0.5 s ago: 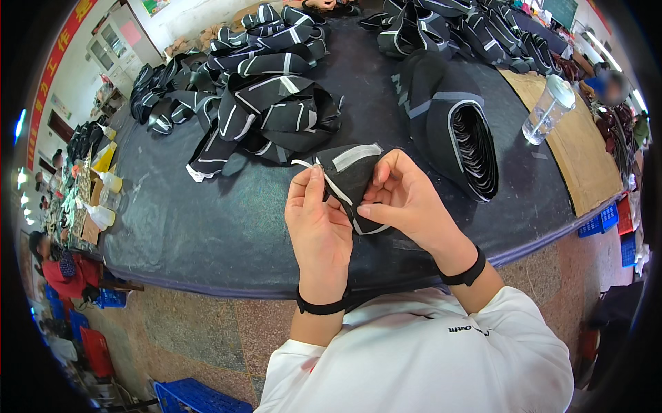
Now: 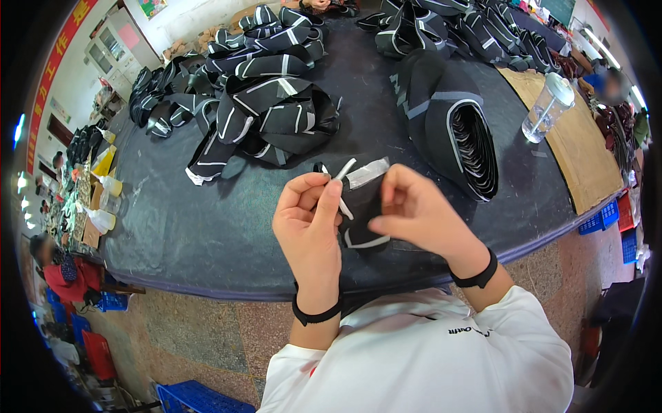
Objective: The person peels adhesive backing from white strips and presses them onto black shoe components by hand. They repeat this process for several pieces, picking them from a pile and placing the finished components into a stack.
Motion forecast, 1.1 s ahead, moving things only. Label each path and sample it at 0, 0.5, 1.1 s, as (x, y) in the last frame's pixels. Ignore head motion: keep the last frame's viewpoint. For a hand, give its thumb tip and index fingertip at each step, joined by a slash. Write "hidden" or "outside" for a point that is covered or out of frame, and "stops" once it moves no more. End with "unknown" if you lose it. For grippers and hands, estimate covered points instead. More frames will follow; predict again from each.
black shoe upper: (362, 201) (341, 198) (354, 213)
thin white adhesive strip: (343, 171) (379, 250) (362, 259)
left hand: (328, 184)/(323, 177) (374, 234)/(347, 213) (367, 277)/(350, 269)
right hand: (373, 225)/(388, 202) (379, 248)/(367, 231) (370, 246)/(368, 241)

